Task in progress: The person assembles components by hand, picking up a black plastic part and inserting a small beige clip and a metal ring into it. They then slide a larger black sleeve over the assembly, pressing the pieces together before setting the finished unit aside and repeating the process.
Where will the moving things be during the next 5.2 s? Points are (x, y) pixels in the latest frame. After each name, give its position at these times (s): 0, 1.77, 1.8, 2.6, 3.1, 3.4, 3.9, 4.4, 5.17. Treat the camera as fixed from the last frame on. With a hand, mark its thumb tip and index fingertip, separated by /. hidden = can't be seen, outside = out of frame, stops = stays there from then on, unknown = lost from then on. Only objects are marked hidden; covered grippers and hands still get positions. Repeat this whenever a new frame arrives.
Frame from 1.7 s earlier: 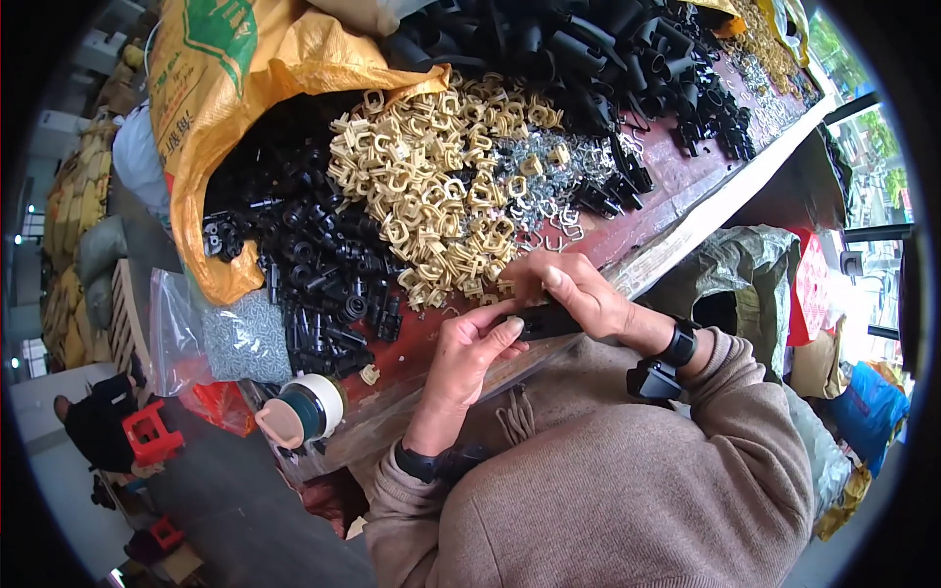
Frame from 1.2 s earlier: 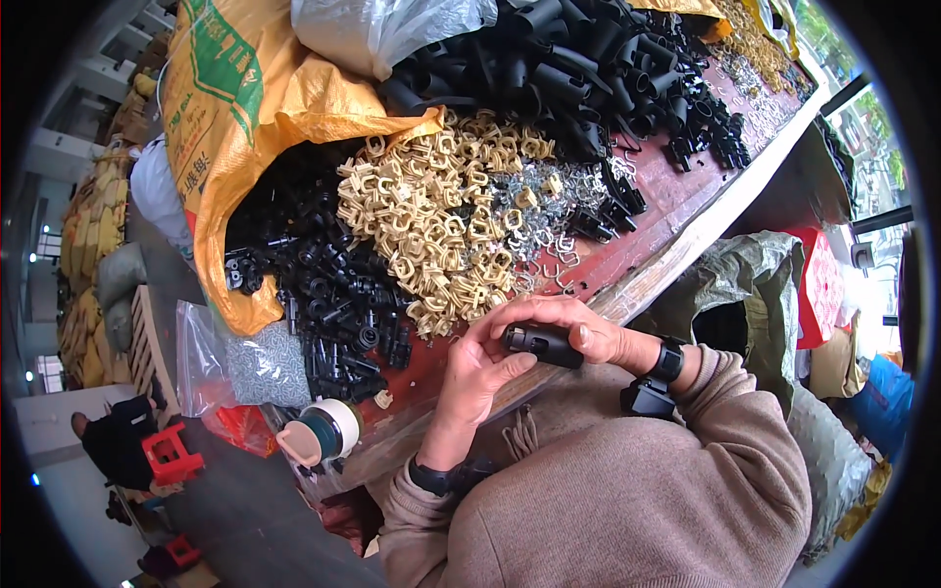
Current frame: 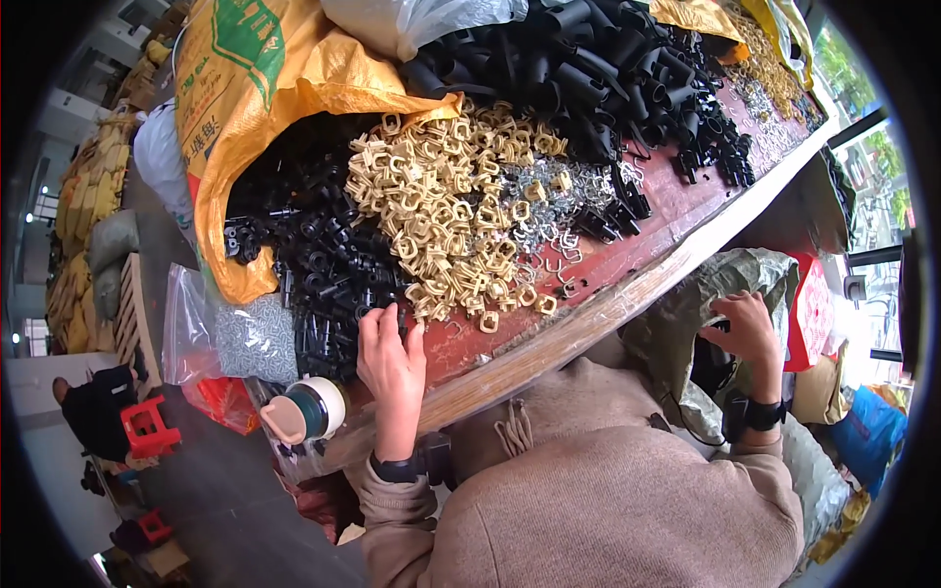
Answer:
left hand: (416, 327)/(394, 304) (493, 332)/(514, 312) (495, 332)/(514, 313) (504, 342)/(522, 322) (493, 342)/(510, 329) (492, 340)/(507, 330) unknown
right hand: (705, 335)/(710, 319) (530, 338)/(525, 328) (530, 338)/(525, 330) (527, 340)/(529, 332) (524, 252)/(519, 245) (489, 203)/(481, 189) (525, 219)/(525, 203) (497, 199)/(499, 187) (485, 192)/(484, 184)

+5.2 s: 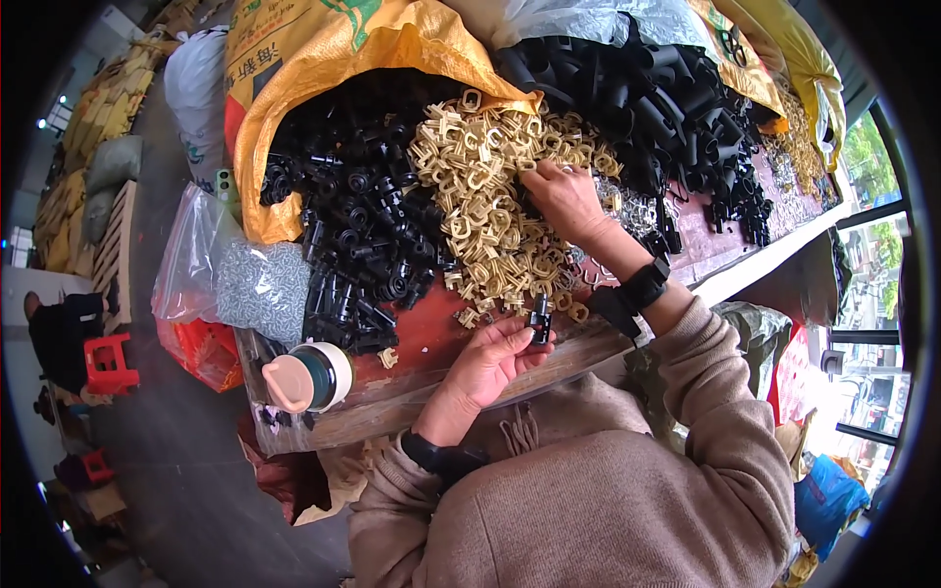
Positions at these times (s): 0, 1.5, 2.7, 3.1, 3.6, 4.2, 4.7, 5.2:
small black plastic stem part: hidden (524, 302) (540, 316) (540, 328) (458, 314) (477, 310) (482, 312) (498, 311)
right hand: (536, 192)/(538, 185) (554, 303)/(556, 309) (554, 336)/(560, 333) (547, 347)/(560, 333) (549, 326)/(546, 309) (532, 323)/(524, 310) (516, 319)/(519, 309) (529, 305)/(520, 298)

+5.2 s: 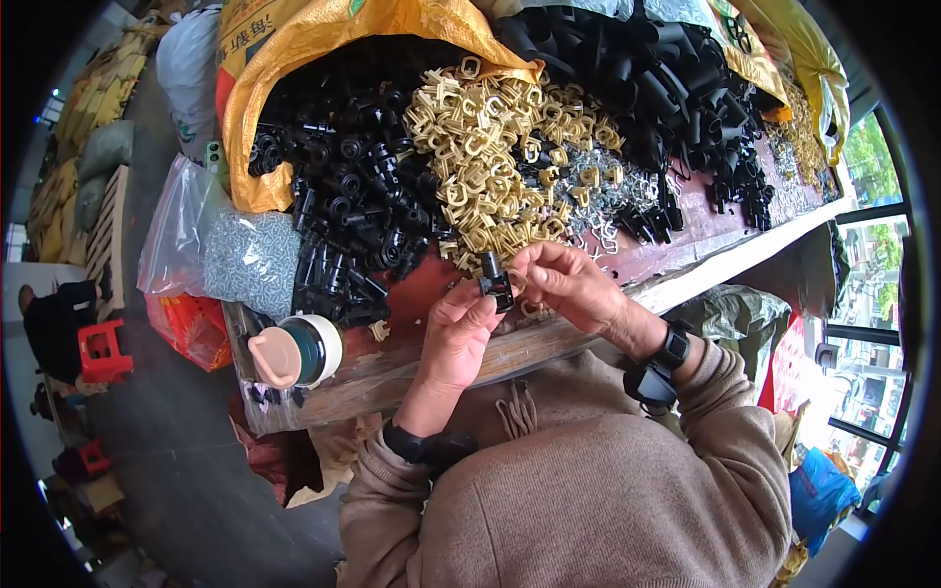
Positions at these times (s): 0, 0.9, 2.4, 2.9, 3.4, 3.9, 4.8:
small black plastic stem part: (496, 281) (520, 291) (509, 290) (508, 288) (530, 282) (542, 315) (532, 294)
beige plastic clip: (531, 304) (543, 299) (508, 302) (507, 299) (528, 291) (527, 295) (526, 303)
left hand: (491, 305)/(500, 283) (510, 306)/(521, 285) (497, 300)/(512, 296) (500, 302)/(510, 294) (521, 297)/(528, 281) (529, 307)/(545, 301) (523, 302)/(530, 283)
right hand: (529, 275)/(519, 269) (553, 286)/(544, 280) (584, 209)/(580, 198) (580, 213)/(579, 206) (546, 305)/(536, 282) (551, 316)/(551, 292) (652, 174)/(655, 153)

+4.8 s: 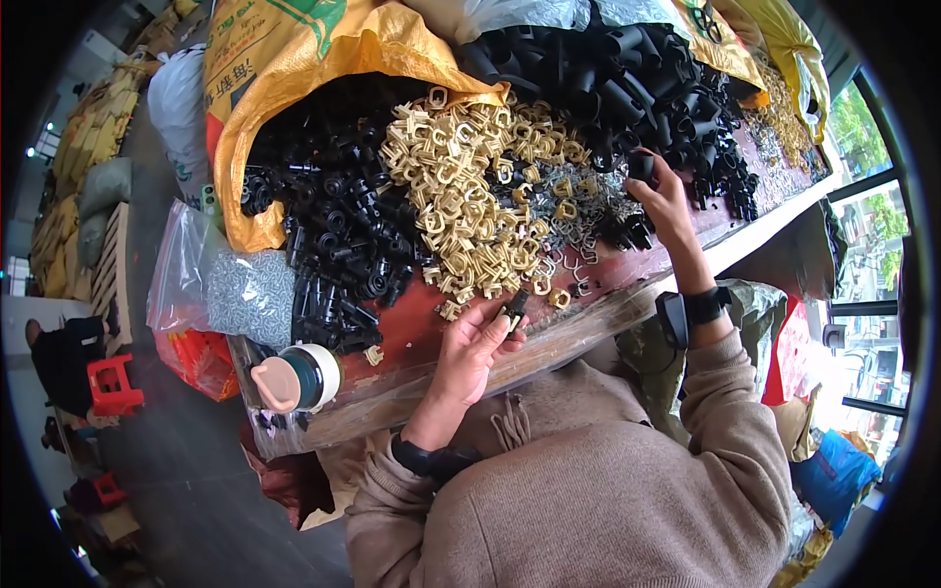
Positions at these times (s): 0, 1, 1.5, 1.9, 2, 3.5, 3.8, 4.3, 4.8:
black plastic sleeve: (641, 168) (541, 323) (543, 335) (541, 325) (541, 323) (569, 318) (691, 320) hidden hidden
left hand: (504, 319)/(512, 300) (520, 324)/(522, 303) (516, 322)/(501, 285) (526, 340)/(508, 285) (527, 339)/(508, 284) (526, 328)/(510, 282) (432, 309)/(401, 280) (423, 300)/(407, 278) (417, 298)/(400, 279)
right hand: (625, 179)/(628, 158) (543, 307)/(525, 299) (563, 383)/(500, 308) (570, 370)/(502, 291) (569, 372)/(504, 287) (597, 320)/(545, 290) (704, 320)/(688, 309) (607, 307)/(602, 300) (558, 300)/(555, 297)

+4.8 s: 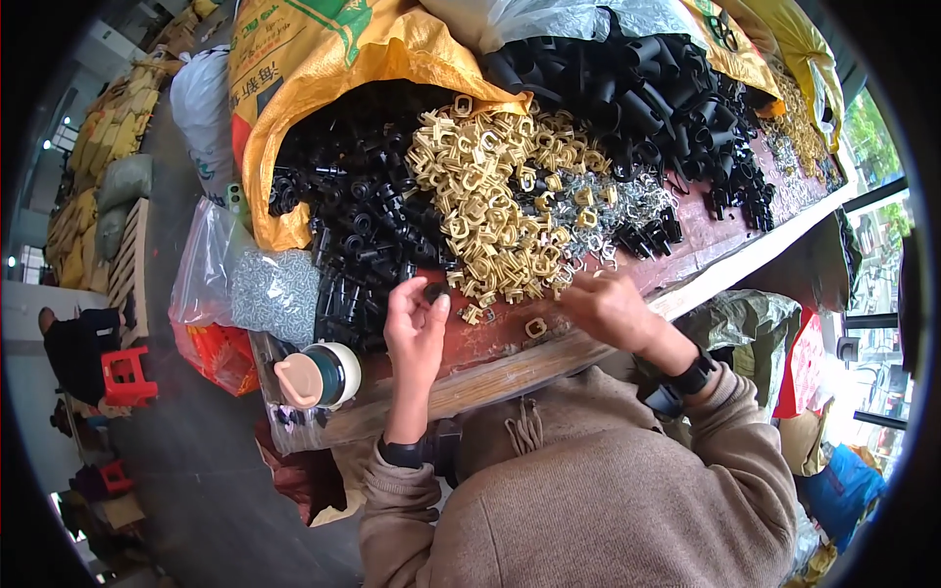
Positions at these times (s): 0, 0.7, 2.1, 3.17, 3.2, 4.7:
small black plastic stem part: (434, 293) (476, 314) (512, 324) (509, 324) (509, 323) (505, 316)
left hand: (441, 300)/(425, 282) (455, 318)/(475, 304) (519, 322)/(514, 307) (517, 319)/(512, 306) (516, 319)/(511, 306) (524, 311)/(523, 313)
right hand: (578, 307)/(576, 303) (521, 310)/(525, 308) (533, 303)/(527, 314) (529, 310)/(526, 315) (529, 311)/(526, 315) (534, 316)/(532, 318)

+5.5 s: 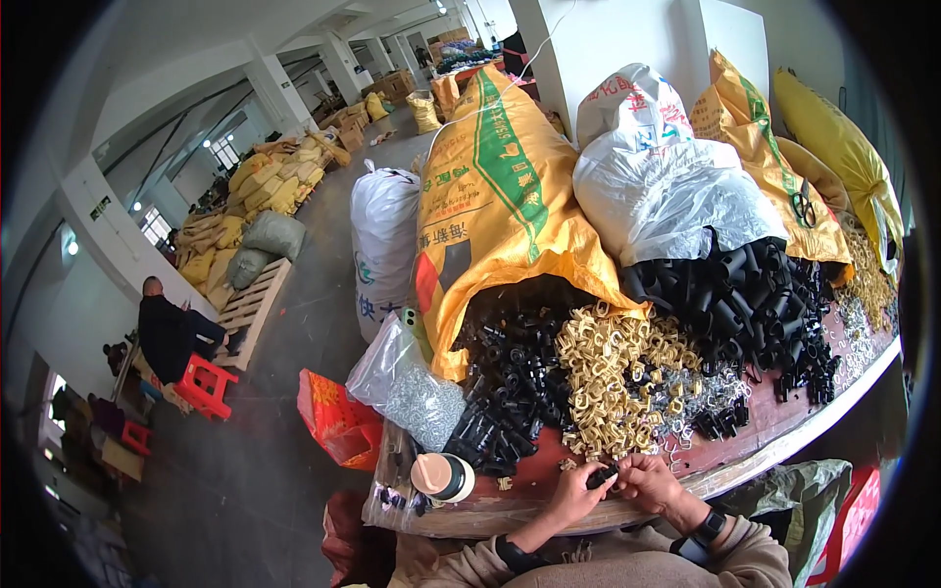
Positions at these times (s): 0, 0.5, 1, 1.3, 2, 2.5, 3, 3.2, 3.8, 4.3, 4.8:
small black plastic stem part: (600, 476) (581, 479) (596, 481) (621, 458) (642, 477) (641, 481) (639, 501) (633, 495) (593, 475) (592, 474) (618, 461)
small metal ring clip: hidden hidden hidden hidden hidden (658, 471) (669, 465) (674, 462) hidden hidden (642, 454)
left hand: (613, 478)/(611, 476) (596, 479)/(596, 478) (611, 479)/(612, 480) (632, 455)/(630, 465) (636, 470)/(647, 474) (629, 481)/(642, 476) (635, 503)/(646, 495) (625, 498)/(637, 492) (580, 482)/(590, 478) (581, 483)/(590, 479) (607, 469)/(617, 464)
right hand: (621, 469)/(621, 475) (610, 479)/(611, 480) (619, 488)/(619, 480) (642, 472)/(643, 466) (659, 483)/(661, 480) (651, 491)/(655, 484) (645, 514)/(649, 506) (641, 508)/(644, 500) (644, 463)/(639, 450) (651, 448)/(651, 442) (648, 457)/(643, 452)

